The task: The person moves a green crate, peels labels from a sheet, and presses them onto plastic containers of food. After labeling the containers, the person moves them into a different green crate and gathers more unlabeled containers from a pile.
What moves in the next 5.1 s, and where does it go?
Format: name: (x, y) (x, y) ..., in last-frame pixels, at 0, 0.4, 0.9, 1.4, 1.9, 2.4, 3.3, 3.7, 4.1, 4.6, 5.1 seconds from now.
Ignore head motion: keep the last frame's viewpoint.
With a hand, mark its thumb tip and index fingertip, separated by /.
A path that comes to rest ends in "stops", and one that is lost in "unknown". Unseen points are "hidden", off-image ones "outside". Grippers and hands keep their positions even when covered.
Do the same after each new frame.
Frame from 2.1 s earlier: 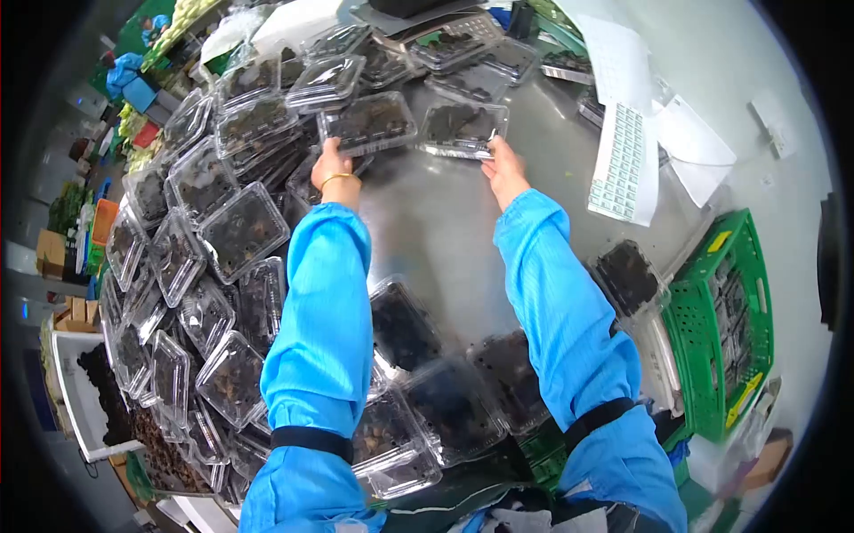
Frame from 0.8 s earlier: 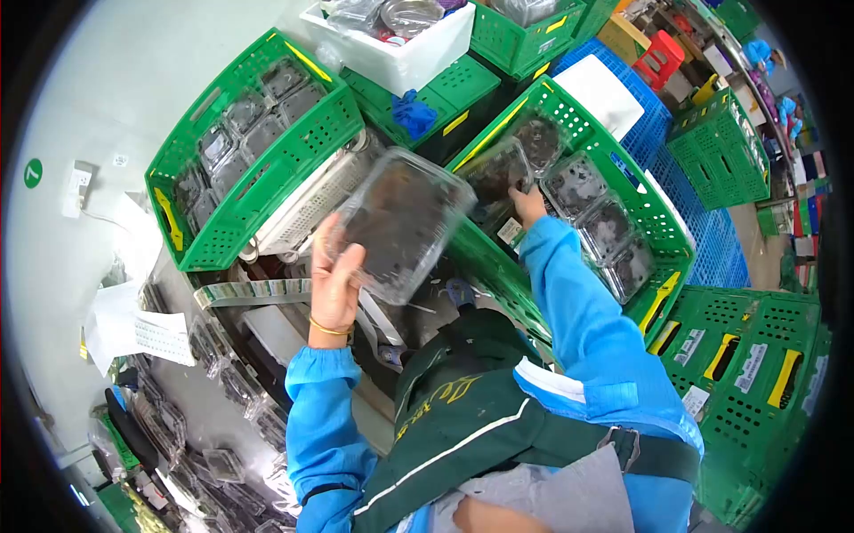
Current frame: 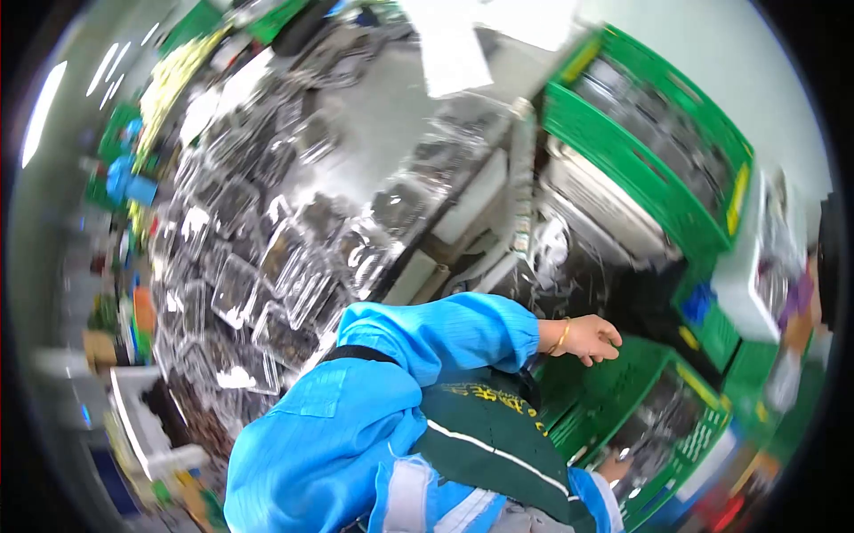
clear clamshell box of dark mushrooms: (640, 456) hidden hidden hidden (627, 429) stops
clear clamshell box of dark mushrooms: (315, 136) (315, 136) (308, 136) (437, 123) (597, 492) (580, 520) stops
clear clamshell box of dark mushrooms: (320, 217) (320, 217) (324, 217) (299, 163) (560, 156) (611, 456) (549, 525) (546, 502) stops
long white label backing strip: (523, 180) (523, 180) (523, 180) (523, 180) (523, 180) (523, 180) (523, 180) (523, 180) (537, 179) (611, 299) (556, 388)
white and green product label: hidden hidden hidden hidden hidden hidden hidden hidden hidden (628, 324) (662, 400)
left hand: (614, 354)/(616, 346) (356, 203)/(352, 192) (321, 208)/(315, 197) (278, 152)/(277, 143) (531, 132)/(535, 127) (627, 433)/(640, 423) (548, 524)/(566, 512) (584, 227)/(582, 222) (533, 113)/(535, 117) (617, 335)/(630, 329) (576, 423)/(570, 443)
right hand: (620, 448)/(631, 449) (429, 192)/(430, 179) (319, 137)/(330, 138) (461, 156)/(475, 131) (583, 516)/(591, 508) (595, 506)/(594, 500) outside/(553, 528) (544, 510)/(538, 508) (621, 488)/(631, 485) (638, 335)/(642, 328) (670, 398)/(674, 395)

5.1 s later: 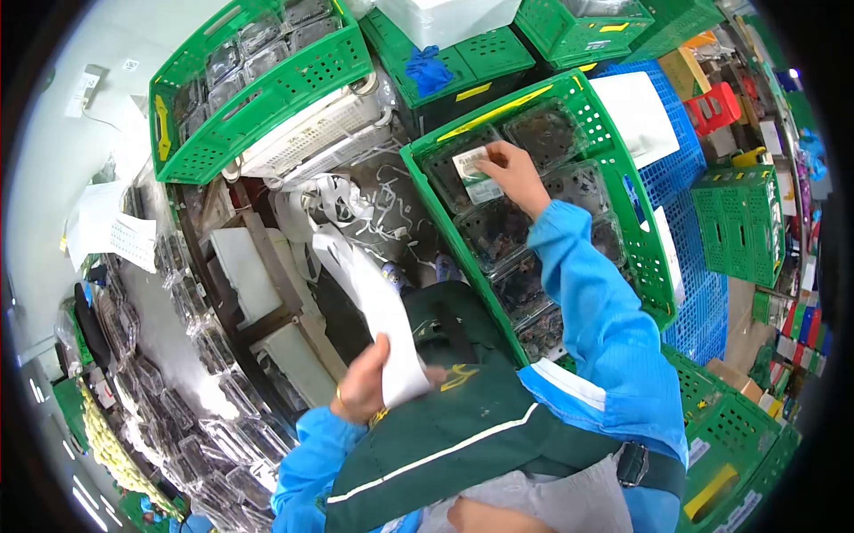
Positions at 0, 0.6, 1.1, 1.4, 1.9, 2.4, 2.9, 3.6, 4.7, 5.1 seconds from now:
long white label backing strip: (378, 309) (385, 333) (369, 360) (420, 395) (410, 369) (418, 405) (420, 373) (377, 377) (411, 371) (431, 399)
white and green product label: hidden hidden (501, 299) (501, 227) stops
white and green product label: hidden hidden hidden hidden hidden hidden hidden (543, 363) (554, 340) (554, 340)
left hand: (375, 335)/(418, 338) (387, 344)/(402, 333) (360, 394)/(384, 380) (457, 467)/(464, 448) (420, 397)/(435, 387) (434, 458)/(465, 451) (422, 404)/(437, 395) (361, 410)/(381, 394) (388, 397)/(396, 377) (453, 464)/(472, 445)
right hand: (477, 164)/(481, 155) (423, 358)/(406, 347) (508, 280)/(503, 273) (499, 225)/(504, 206) (464, 416)/(458, 414) (525, 289)/(528, 274) (462, 421)/(452, 416) (542, 341)/(539, 337) (488, 404)/(486, 399) (596, 249)/(600, 237)

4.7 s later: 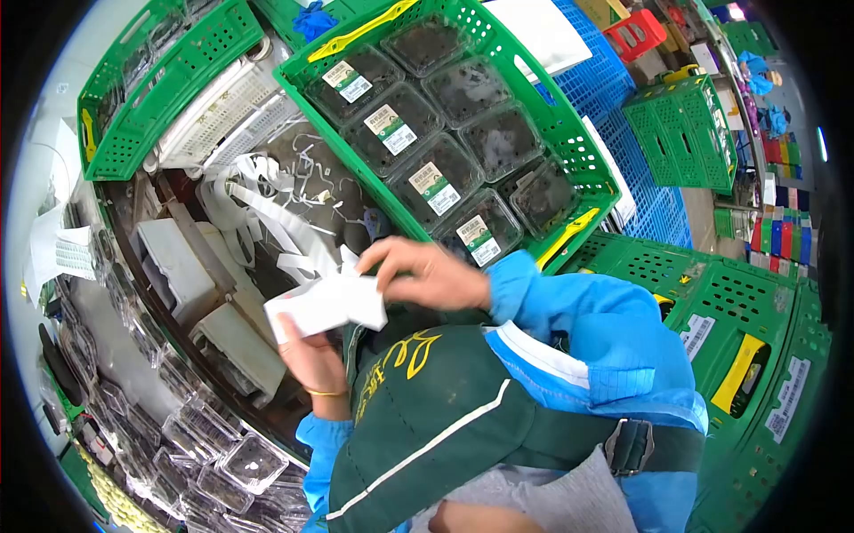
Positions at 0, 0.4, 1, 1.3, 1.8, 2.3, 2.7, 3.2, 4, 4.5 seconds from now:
long white label backing strip: (327, 304) (351, 327) (335, 302) (296, 302) (337, 314) (323, 283) (319, 306) (325, 281) (336, 323) (264, 236)
white and green product label: hidden hidden hidden (408, 192) (445, 126) (468, 88) stops
white and green product label: hidden hidden hidden hidden hidden hidden hidden hidden (555, 202) (501, 149)
left hand: (280, 315)/(291, 295) (354, 378)/(385, 358) (324, 300)/(344, 289) (259, 326)/(269, 306) (344, 334)/(358, 328) (305, 290)/(319, 276) (289, 343)/(361, 335) (315, 286)/(329, 275) (321, 355)/(358, 341) (254, 229)/(275, 221)
right hand: (386, 293)/(382, 287) (501, 134)/(504, 121) (371, 314)/(360, 308) (421, 167)/(414, 165) (434, 94)/(437, 72) (372, 280)/(369, 277) (415, 30)/(419, 18) (361, 281)/(336, 267) (545, 195)/(550, 183) (340, 191)/(322, 164)

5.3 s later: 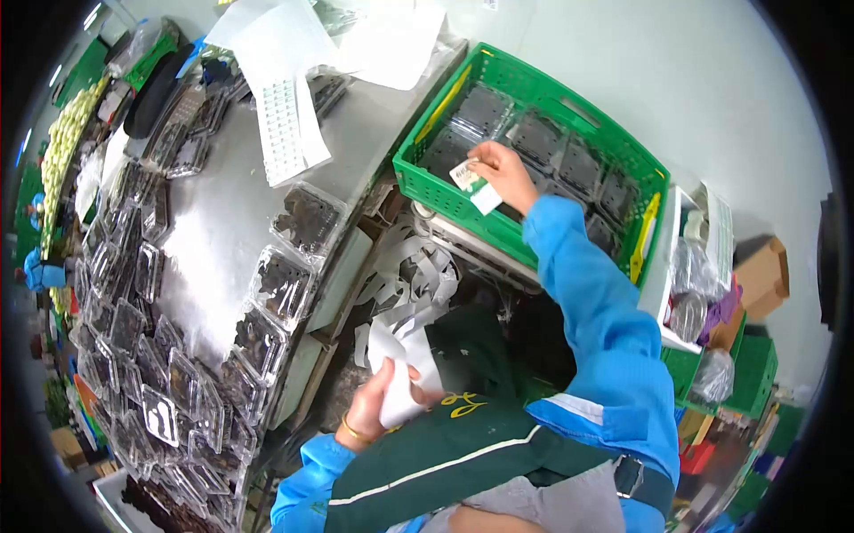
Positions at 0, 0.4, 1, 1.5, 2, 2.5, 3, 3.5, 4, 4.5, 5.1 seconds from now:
long white label backing strip: (400, 366) (439, 329) (487, 280) (523, 298) (514, 275) (543, 294) (528, 277) (498, 280) (532, 274) (525, 257) (522, 288)
white and green product label: (475, 185) (455, 164) stops
white and green product label: hidden hidden hidden hidden hidden hidden hidden (590, 213) (587, 165) stops
left hand: (383, 361)/(412, 376) (458, 330)/(464, 333) (439, 292)/(451, 280) (548, 321)/(547, 313) (503, 271)/(514, 267) (511, 301)/(543, 291) (520, 274)/(526, 274) (459, 284)/(468, 272) (525, 285)/(527, 279) (468, 272)/(474, 262) (523, 286)/(524, 286)
right hand: (469, 169)/(470, 158) (452, 153)/(443, 130) (537, 257)/(535, 253) (502, 193)/(495, 180) (552, 288)/(543, 280) (562, 217)/(558, 210) (559, 289)/(545, 274) (595, 195)/(590, 192) (576, 179)/(570, 155) (575, 233)/(574, 228) (535, 140)/(531, 119)

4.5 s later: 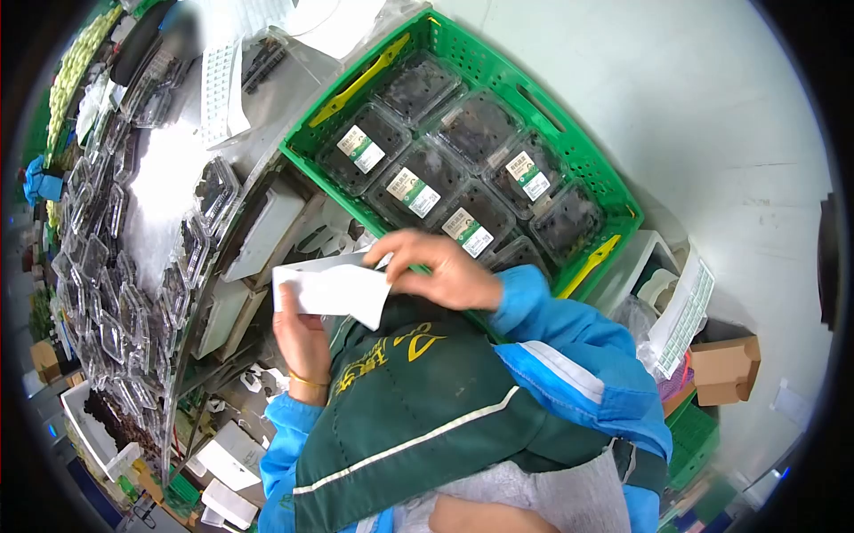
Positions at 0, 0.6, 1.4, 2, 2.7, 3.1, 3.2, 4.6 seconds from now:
long white label backing strip: (334, 290) (329, 316) (285, 314) (321, 272) (366, 304) (322, 298) (345, 327) (319, 323)
white and green product label: hidden hidden hidden hidden hidden (520, 256) (571, 228) (571, 219)
left hand: (284, 287)/(301, 275) (326, 319)/(342, 315) (257, 337)/(301, 333) (301, 286)/(323, 285) (338, 290)/(359, 290) (273, 288)/(300, 283) (286, 309)/(323, 317) (274, 300)/(305, 301)
right hand: (393, 282)/(388, 277) (439, 138)/(441, 110) (397, 81)/(402, 71) (351, 313)/(334, 303) (391, 327)/(384, 318) (529, 234)/(526, 225) (567, 218)/(572, 207) (510, 275)/(511, 269)

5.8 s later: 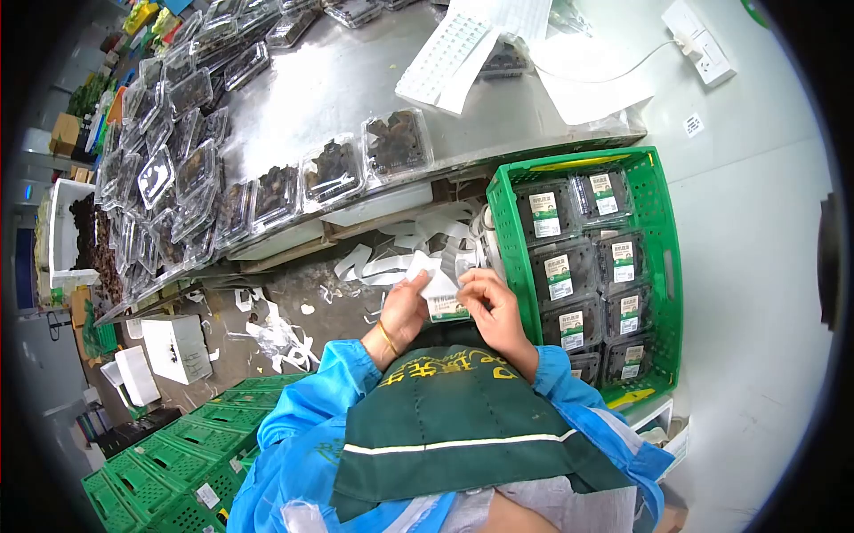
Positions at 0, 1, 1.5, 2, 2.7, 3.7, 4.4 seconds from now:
long white label backing strip: (436, 280) (449, 176) (441, 135) hidden hidden hidden hidden
sheet of small green stickers: (447, 63) (449, 71) (520, 86) (547, 165) (536, 168) (482, 151) (492, 144)
small green sticker: hidden hidden hidden hidden (494, 78) (566, 211) (566, 211)
left hand: (422, 268)/(433, 267) (451, 189)/(452, 193) (442, 79)/(420, 61) (506, 116)/(509, 105) (501, 111)/(517, 126) (437, 119)/(435, 106) (443, 150)/(439, 118)
right hand: (461, 298)/(460, 292) (464, 21)/(473, 10) (599, 89)/(607, 79) (534, 112)/(538, 97) (523, 116)/(520, 85) (629, 193)/(640, 187) (641, 225)/(643, 228)

